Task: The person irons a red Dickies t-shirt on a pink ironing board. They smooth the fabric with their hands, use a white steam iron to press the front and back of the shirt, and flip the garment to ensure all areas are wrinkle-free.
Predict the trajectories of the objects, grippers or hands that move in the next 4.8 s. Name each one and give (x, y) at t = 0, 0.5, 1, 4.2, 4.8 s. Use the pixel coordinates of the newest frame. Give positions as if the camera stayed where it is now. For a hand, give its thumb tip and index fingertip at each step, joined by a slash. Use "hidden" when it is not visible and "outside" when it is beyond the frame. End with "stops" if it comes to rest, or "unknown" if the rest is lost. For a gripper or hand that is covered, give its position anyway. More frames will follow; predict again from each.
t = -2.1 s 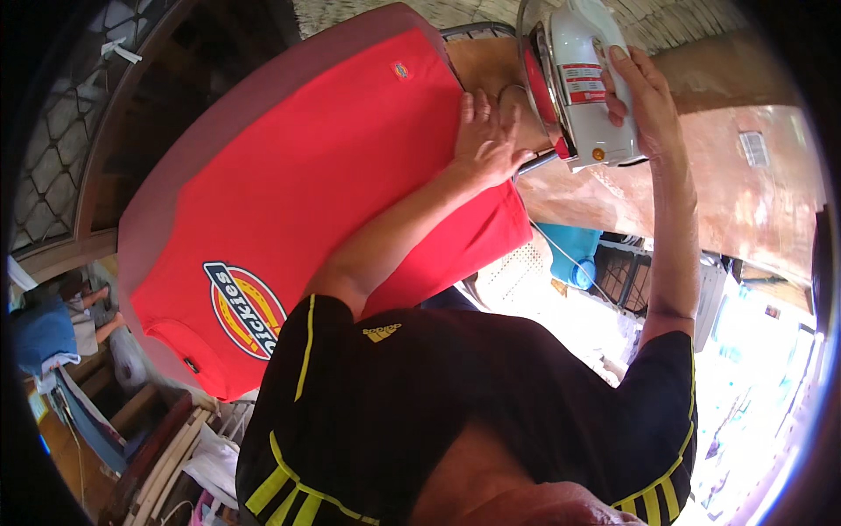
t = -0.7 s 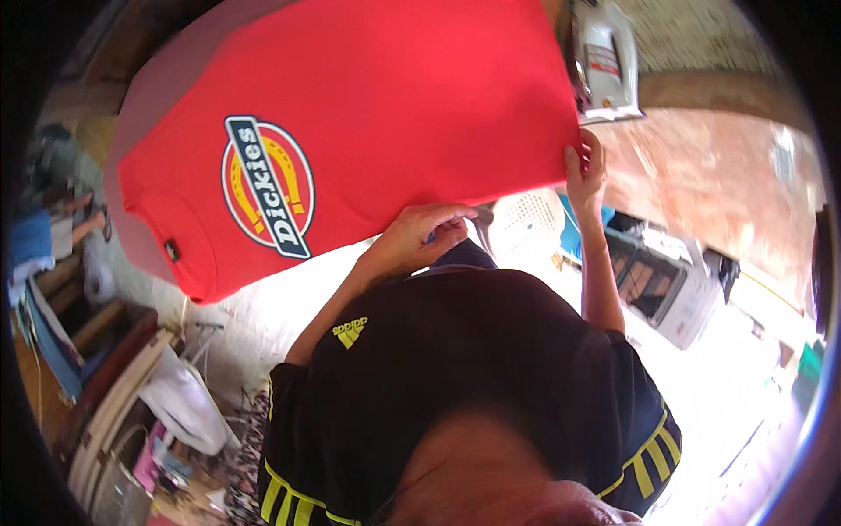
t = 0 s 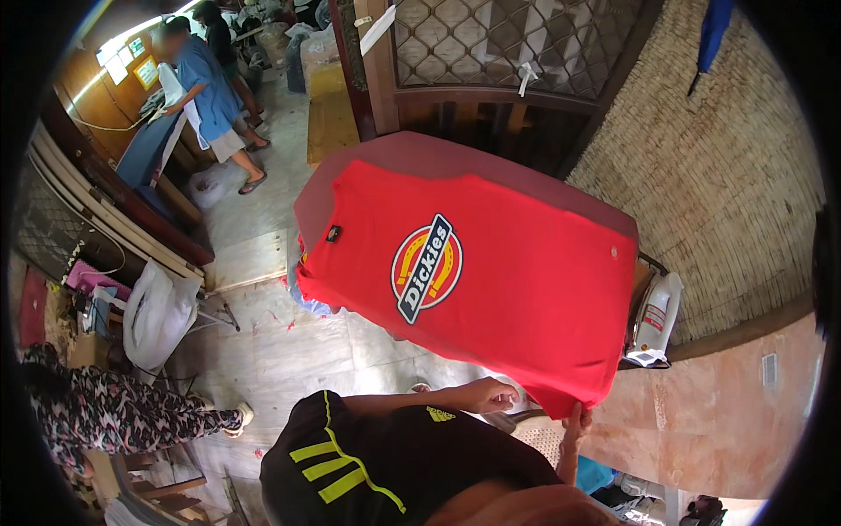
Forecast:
red Dickies tank top: (480, 283) (475, 282) (480, 290) (532, 193) (457, 334)
left hand: (509, 409)/(514, 402) (535, 420)/(562, 403) (560, 429)/(571, 417) (260, 100)/(282, 85) (298, 379)/(310, 374)
right hand: (577, 404)/(578, 396) (570, 423)/(575, 408) (612, 411)/(577, 397) (758, 420)/(769, 400) (535, 496)/(536, 490)

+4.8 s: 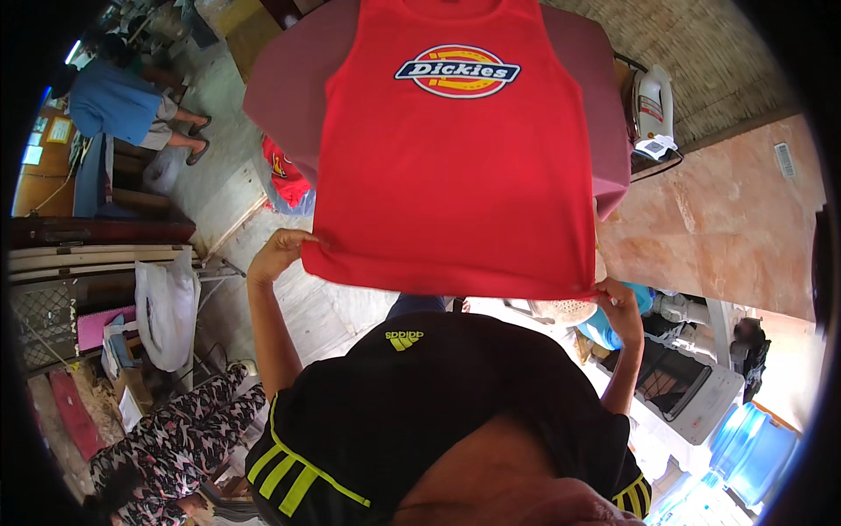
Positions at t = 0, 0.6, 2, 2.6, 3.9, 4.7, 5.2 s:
red Dickies tank top: (455, 151) (456, 90) (456, 84) (456, 86) (459, 104) (476, 92) (460, 97)
left hand: (314, 251)/(324, 241) (341, 99)/(331, 103) (341, 122)/(332, 132) (320, 121)/(322, 125) (388, 2)/outside (559, 85)/(568, 71) (583, 127)/(583, 121)
right hand: (592, 298)/(591, 291) (582, 111)/(590, 116) (587, 139)/(590, 139) (576, 131)/(576, 129) (527, 14)/(528, 9) (583, 122)/(590, 121) (583, 172)/(585, 170)

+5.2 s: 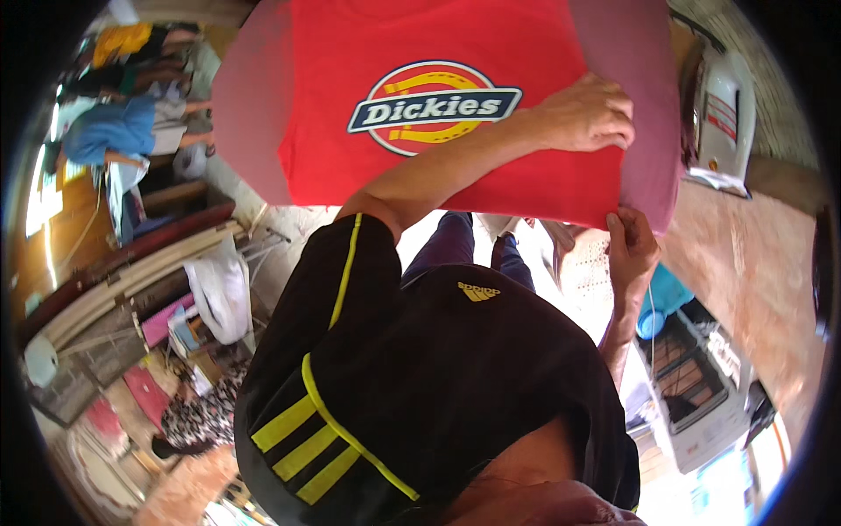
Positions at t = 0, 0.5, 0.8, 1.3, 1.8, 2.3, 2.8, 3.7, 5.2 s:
red Dickies tank top: (440, 112) (435, 100) (435, 100) (435, 100) (435, 100) (435, 100) (435, 100) (435, 100) (451, 97)
white steam iron: (720, 121) (720, 121) (720, 121) (720, 121) (720, 121) (720, 121) (717, 112) (605, 123) (563, 1)
left hand: (621, 148)/(624, 137) (378, 148)/(347, 129) (333, 140)/(299, 123) (373, 39)/(344, 14) (339, 5)/outside (589, 137)/(587, 75) (603, 187)/(624, 146) (480, 66)/(452, 20) outside
right hand: (611, 217)/(616, 210) (587, 127)/(586, 108) (576, 128)/(589, 85) (520, 60)/(533, 18) outside (589, 147)/(609, 105) (729, 114)/(747, 99) (623, 113)/(640, 110) outside

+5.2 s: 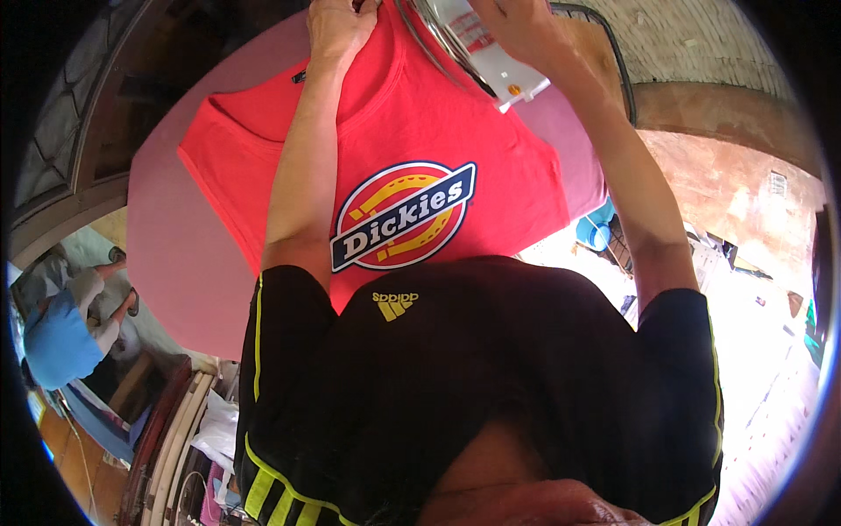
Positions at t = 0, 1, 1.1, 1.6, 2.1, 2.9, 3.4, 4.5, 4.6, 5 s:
red Dickies tank top: (394, 184) (401, 189) (401, 191) (398, 187) (391, 190) (391, 192) (389, 198) (376, 212) (372, 210) (364, 216)
white steam iron: (473, 46) (545, 169) (554, 185) (529, 170) (477, 61) (483, 54) (456, 62) (325, 136) (325, 112) (278, 150)
left hand: outside outside outside outside outside outside (199, 111)/(191, 119) (200, 105)/(198, 107) (204, 106)/(201, 106) (190, 109)/(191, 108)
right hand: outside (569, 179)/(581, 162) (577, 199)/(589, 183) (549, 171)/(565, 159) (477, 30)/(497, 8) (485, 15)/outside (483, 48)/(481, 26) (329, 125)/(325, 89) (312, 106)/(313, 76) (235, 121)/(264, 104)

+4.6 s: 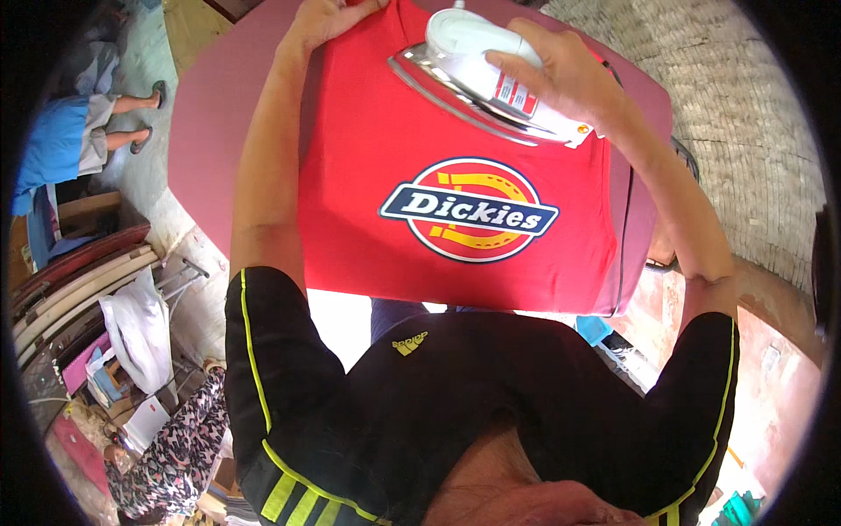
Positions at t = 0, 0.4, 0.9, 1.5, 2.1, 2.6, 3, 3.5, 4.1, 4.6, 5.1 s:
red Dickies tank top: (463, 184) (451, 184) (443, 184) (453, 183) (441, 191) (452, 196) (450, 200) (469, 184) stops
white steam iron: (489, 79) (429, 73) (400, 44) (419, 46) (394, 43) (371, 83) (310, 180) (283, 278) (725, 106) (563, 89) (542, 75)
left hand: (378, 3)/(370, 2) outside (356, 14)/(352, 12) (356, 13)/(349, 13) (284, 40)/(282, 37) (287, 208)/(281, 222) (297, 263)/(272, 256) (270, 298)/(254, 298) (452, 150)/(451, 120) (433, 26)/outside (430, 17)/outside
right hand: (492, 64)/(501, 47) (432, 20)/(451, 33) outside outside outside (396, 61)/(385, 34) (333, 165)/(317, 134) (299, 269)/(276, 242) (765, 90)/(747, 51) (577, 74)/(586, 71) (556, 60)/(560, 47)

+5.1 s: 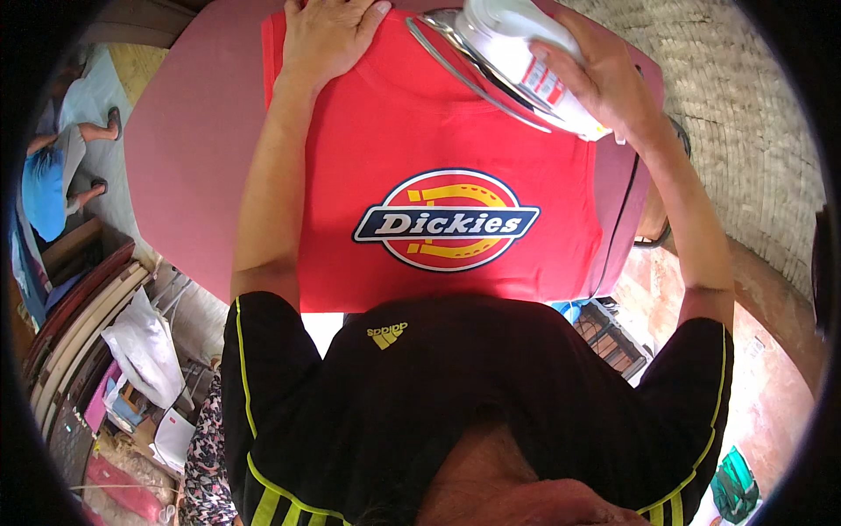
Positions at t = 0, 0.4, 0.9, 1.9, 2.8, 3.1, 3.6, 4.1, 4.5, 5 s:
white steam iron: (519, 66) (526, 118) (558, 135) (562, 188) (596, 171) (594, 137) (562, 121) (537, 117) (628, 155) (555, 147)
left hand: (381, 4)/outside outside outside (397, 43)/(372, 11) (480, 168)/(501, 115) (453, 43)/(466, 29) (411, 63)/(401, 10) (385, 67)/(374, 26) (449, 96)/(440, 87) (435, 99)/(439, 63)
right hand: (535, 50)/(539, 29) (566, 134)/(562, 100) (590, 148)/(591, 115) (575, 170)/(586, 149) (626, 164)/(634, 158) (621, 125)/(631, 121) (585, 140)/(593, 111) (568, 109)/(582, 90) (654, 140)/(655, 128) (582, 157)/(587, 129)

